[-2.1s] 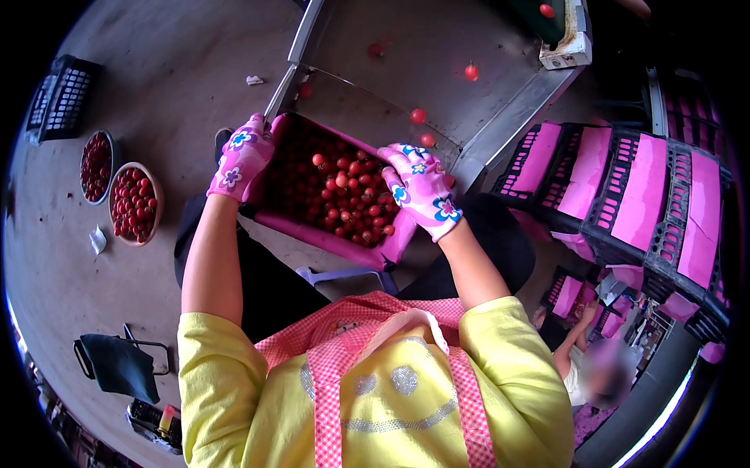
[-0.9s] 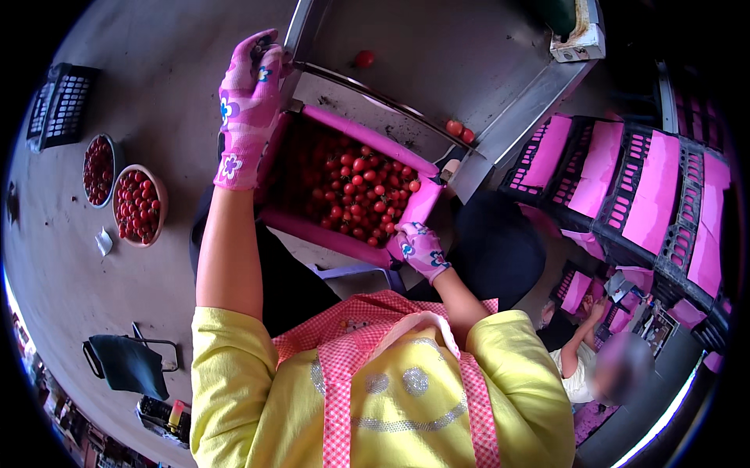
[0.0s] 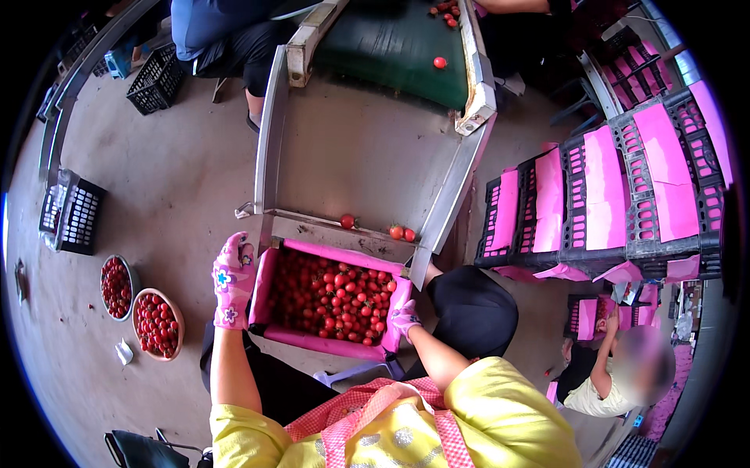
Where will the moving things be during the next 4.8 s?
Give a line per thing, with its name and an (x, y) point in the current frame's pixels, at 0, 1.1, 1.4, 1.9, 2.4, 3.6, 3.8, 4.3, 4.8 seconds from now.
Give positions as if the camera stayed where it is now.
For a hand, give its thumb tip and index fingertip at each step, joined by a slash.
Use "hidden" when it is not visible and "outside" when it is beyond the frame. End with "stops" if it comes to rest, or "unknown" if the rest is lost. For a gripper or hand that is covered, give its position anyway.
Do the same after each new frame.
left hand: (244, 247)/(242, 234) (258, 246)/(253, 237) (269, 251)/(261, 242) (248, 274)/(245, 266) (258, 268)/(256, 267) (250, 296)/(246, 291) (247, 297)/(244, 294) (249, 307)/(244, 296) (254, 302)/(250, 299)
right hand: (395, 311)/(406, 304) (420, 282)/(420, 274) (467, 218)/(472, 208) (447, 218)/(457, 203) (452, 228)/(450, 216) (448, 229)/(441, 218) (446, 232)/(439, 220) (443, 216)/(437, 208) (444, 226)/(437, 215)

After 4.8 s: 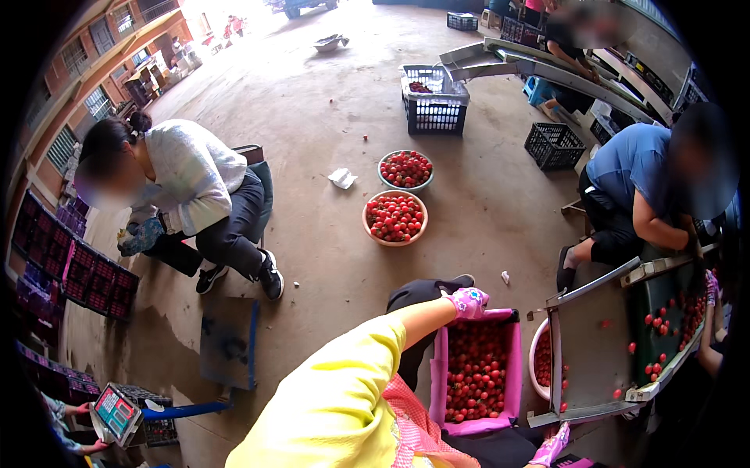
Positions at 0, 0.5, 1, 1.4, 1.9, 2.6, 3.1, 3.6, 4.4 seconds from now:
metal chute gate with lever handle: (554, 363) (554, 363) (554, 363) (554, 358) (542, 362) (540, 362) (539, 350) (538, 360) (539, 360)
left hand: (485, 312)/(482, 307) (505, 309)/(508, 303) (545, 301)/(554, 279) (559, 289)/(562, 284) (531, 288)/(536, 289) (512, 304)/(514, 303) (514, 303)/(513, 300) stops
right hand: (563, 428)/(567, 420) (559, 426)/(556, 422) (558, 428)/(555, 423) (557, 428)/(552, 424) (556, 429)/(558, 427) (541, 379)/(564, 371) (545, 362)/(556, 356) (553, 401)/(559, 399) (541, 404)/(547, 398)

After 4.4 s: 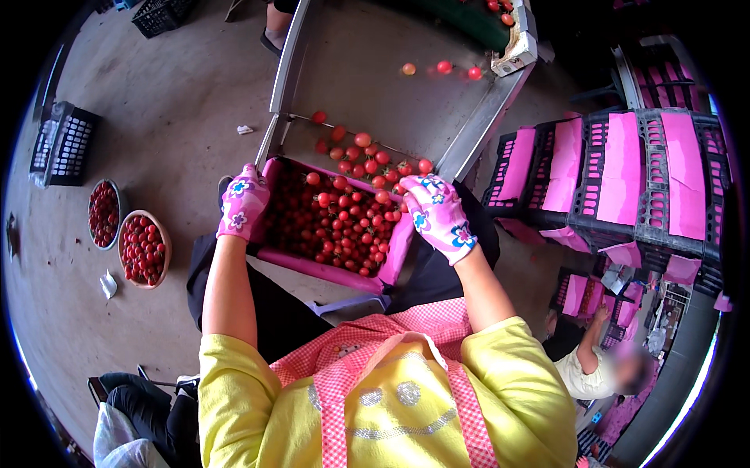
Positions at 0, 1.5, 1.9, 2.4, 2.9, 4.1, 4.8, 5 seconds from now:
metal chute gate with lever handle: (352, 158) (354, 160) (355, 149) (364, 145) stops
left hand: (262, 175)/(254, 175) (257, 171)/(250, 172) (253, 136)/(250, 123) (259, 170)/(257, 156) (265, 250)/(261, 240) (311, 283)/(305, 278) (319, 283)/(310, 277) (317, 281)/(310, 275)
right hand: (410, 196)/(407, 183) (369, 260)/(369, 254) (369, 266)/(371, 260) (365, 268)/(366, 262) (364, 281)/(364, 275) (562, 61)/(571, 30) (528, 146)/(537, 107) (615, 109)/(627, 82)

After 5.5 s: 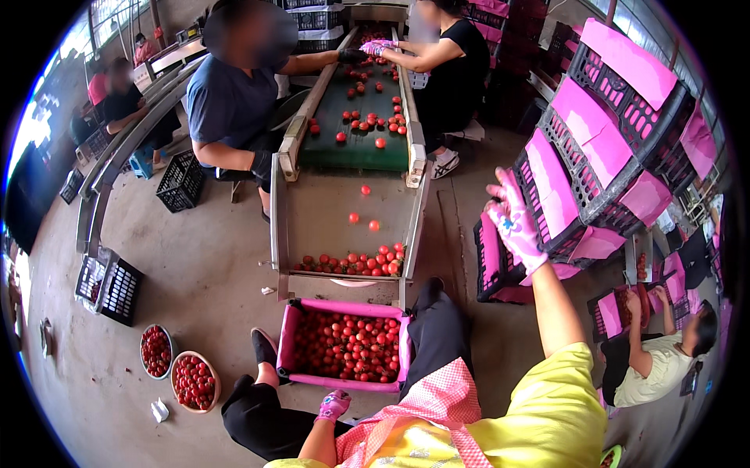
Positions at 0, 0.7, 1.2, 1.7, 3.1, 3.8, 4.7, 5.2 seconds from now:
metal chute gate with lever handle: (343, 280) (343, 280) (343, 280) (343, 280) (341, 294) (331, 294) (323, 295) (334, 298)
left hand: (349, 397)/(344, 395) (350, 398)/(345, 396) (353, 397)/(348, 394) (351, 396)/(346, 393) (264, 302)/(267, 305) (275, 318)/(276, 318) stops
right hand: (488, 208)/(497, 172) (384, 345)/(379, 325) (379, 388)/(376, 379) (378, 387)/(376, 379) (391, 364)/(394, 348) (332, 278)/(329, 268) (319, 278)/(315, 280) (355, 286)/(348, 268)

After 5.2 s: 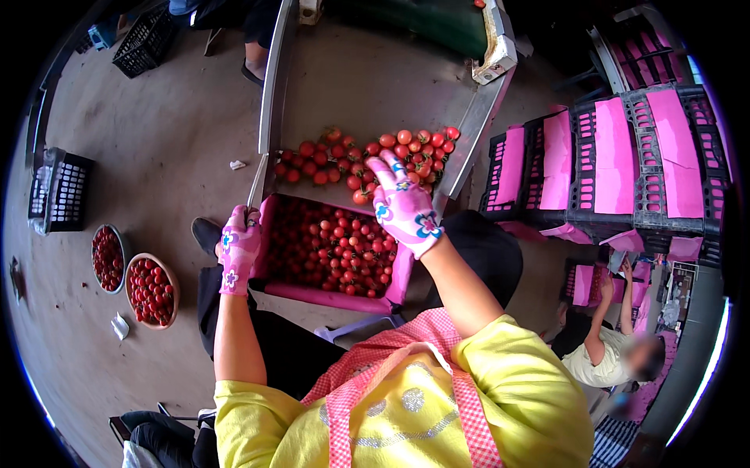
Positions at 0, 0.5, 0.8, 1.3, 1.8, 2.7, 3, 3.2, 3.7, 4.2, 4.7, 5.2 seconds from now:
metal chute gate with lever handle: (342, 194) (341, 196) (343, 198) (328, 204) (316, 203) (331, 196) (353, 199) (332, 198) (342, 200) stops
red cherry tomato: hidden (428, 153) (475, 204) hidden hidden hidden hidden hidden hidden hidden hidden hidden
left hand: (253, 212)/(252, 212) (250, 208)/(251, 208) (246, 210)/(247, 212) (234, 206)/(237, 210) (226, 206)/(230, 210) (253, 211)/(250, 212) (255, 209)/(255, 214) (253, 212)/(253, 214) (255, 208)/(252, 208) (255, 208)/(253, 210) (268, 213)/(258, 212) (273, 212)/(260, 212)
right hand: (382, 189)/(375, 161) (409, 182)/(416, 152) (461, 193)/(461, 178) (445, 172)/(434, 165) (453, 188)/(440, 185) (356, 217)/(358, 188) (312, 212)/(311, 174) (347, 187)/(353, 153) (413, 178)/(422, 145) (446, 166)/(446, 148) (411, 193)/(418, 164) (367, 196)/(369, 173)

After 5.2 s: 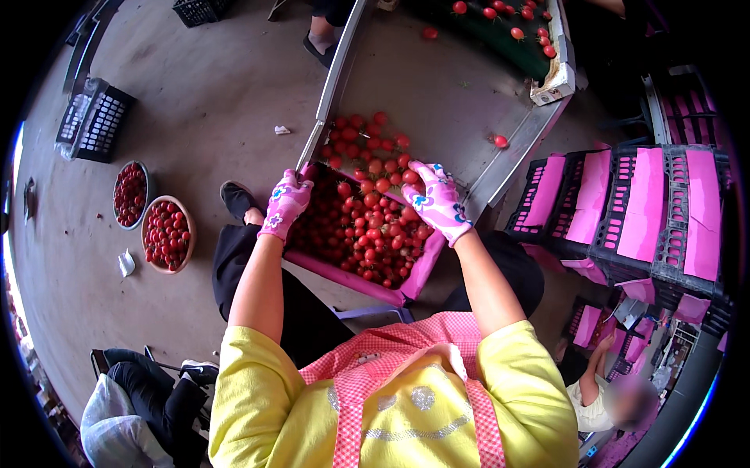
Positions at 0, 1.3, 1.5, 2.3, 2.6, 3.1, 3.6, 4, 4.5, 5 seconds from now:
pink-lined crate of cherry tomatoes: (363, 234) (363, 234) (363, 234) (363, 234) (363, 234) (363, 234) (363, 234) (361, 227) (365, 231) (320, 212)
metal chute gate with lever handle: (381, 185) (387, 167) (393, 153) (401, 160) stops
left hand: (309, 181)/(296, 178) (292, 147)/(293, 145) (310, 112)/(307, 100) (316, 245)/(319, 236) (337, 248)/(337, 237) (332, 272)/(329, 262) (320, 256)/(321, 241) (272, 205)/(268, 193) (293, 235)/(285, 228) (251, 246)/(243, 239)
right hand: (407, 185)/(413, 163) (391, 279)/(390, 265) (391, 281)/(390, 271) (542, 304)/(544, 296) (460, 298)/(461, 292) (437, 255)/(438, 254) (522, 238)/(518, 232) (421, 250)/(439, 224) (436, 264)/(434, 262) (402, 219)/(402, 218)

